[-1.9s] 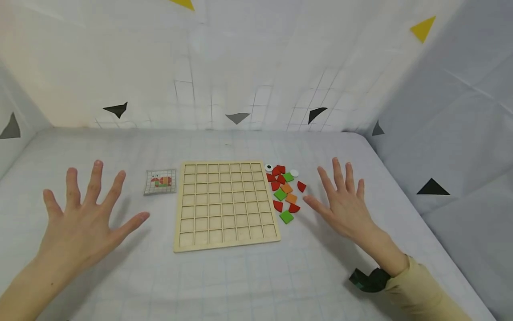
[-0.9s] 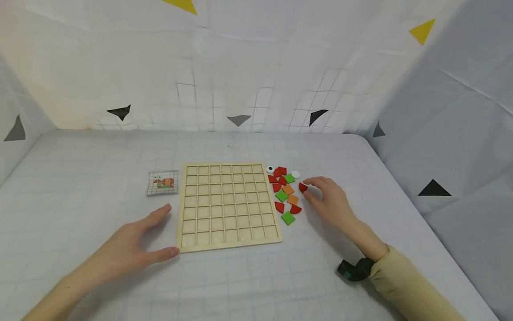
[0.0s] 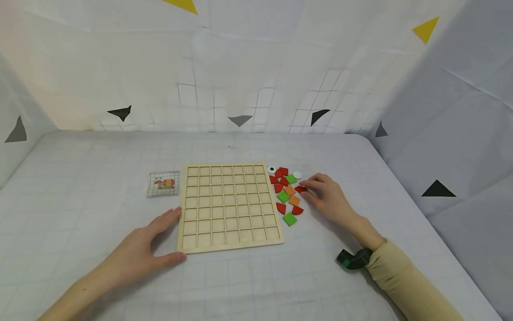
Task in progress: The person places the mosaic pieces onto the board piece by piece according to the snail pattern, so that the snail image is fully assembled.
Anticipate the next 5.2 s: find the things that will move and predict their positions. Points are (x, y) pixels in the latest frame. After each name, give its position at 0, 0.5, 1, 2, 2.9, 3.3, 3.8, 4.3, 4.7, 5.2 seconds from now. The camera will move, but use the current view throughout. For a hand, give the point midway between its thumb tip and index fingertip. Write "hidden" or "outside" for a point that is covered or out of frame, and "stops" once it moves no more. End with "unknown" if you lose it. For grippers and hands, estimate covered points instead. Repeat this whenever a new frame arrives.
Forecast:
red quarter-circle mosaic piece: (301, 189) (301, 189) (300, 188) (281, 183) (256, 183) (253, 184) (252, 186) stops
right hand: (305, 191) (303, 192) (303, 192) (285, 187) (259, 188) (255, 188) (254, 189) (254, 189) (255, 189) (280, 178)

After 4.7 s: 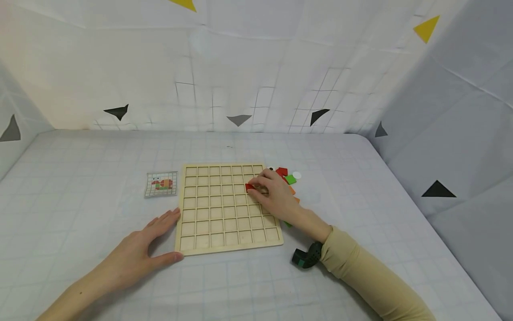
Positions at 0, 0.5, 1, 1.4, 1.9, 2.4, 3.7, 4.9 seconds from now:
right hand: (254, 190) (280, 179) (298, 178) (294, 181) (291, 181) stops

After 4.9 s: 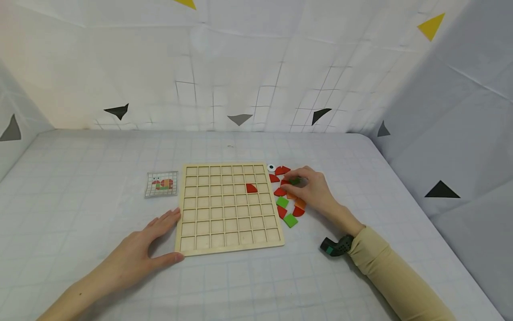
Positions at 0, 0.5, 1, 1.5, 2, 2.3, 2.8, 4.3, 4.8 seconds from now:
red quarter-circle mosaic piece: (285, 182) (285, 181) (279, 185) (262, 192) (254, 196) stops
right hand: (289, 183) (288, 183) (283, 185) (265, 195) (257, 197) (256, 198) (256, 199) (299, 191) (301, 193)

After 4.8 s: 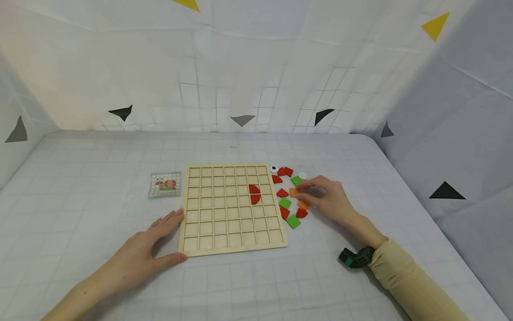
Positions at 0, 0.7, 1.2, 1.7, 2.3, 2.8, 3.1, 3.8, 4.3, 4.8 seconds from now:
orange square mosaic piece: (294, 193) (297, 189) (297, 188) (275, 189) (255, 190) (245, 189) stops
right hand: (304, 194) (306, 190) (305, 188) (285, 190) (264, 191) (253, 189) (252, 189) (251, 190) (251, 190) (261, 187)

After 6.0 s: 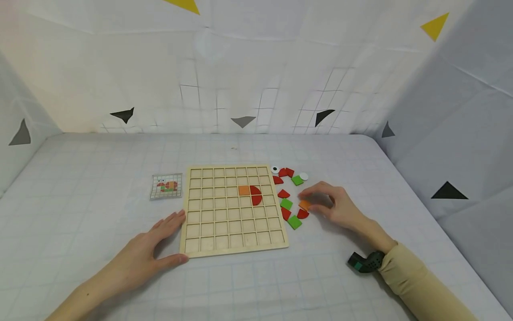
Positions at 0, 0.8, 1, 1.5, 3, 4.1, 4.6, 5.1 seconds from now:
orange square mosaic piece: (305, 205) (303, 202) (303, 201) (298, 196) (246, 200) stops
right hand: (311, 202) (310, 202) (311, 201) (306, 198) (252, 199) (252, 201) (254, 199) (287, 171)

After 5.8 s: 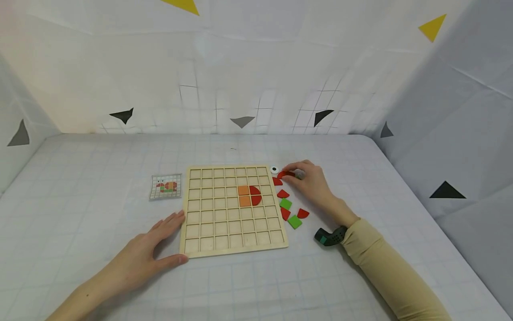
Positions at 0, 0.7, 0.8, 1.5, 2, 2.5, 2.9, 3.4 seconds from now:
red quarter-circle mosaic piece: (282, 175) (278, 171) (273, 174) (236, 183) (232, 190) stops
right hand: (288, 174) (285, 171) (281, 173) (244, 183) (238, 189) stops

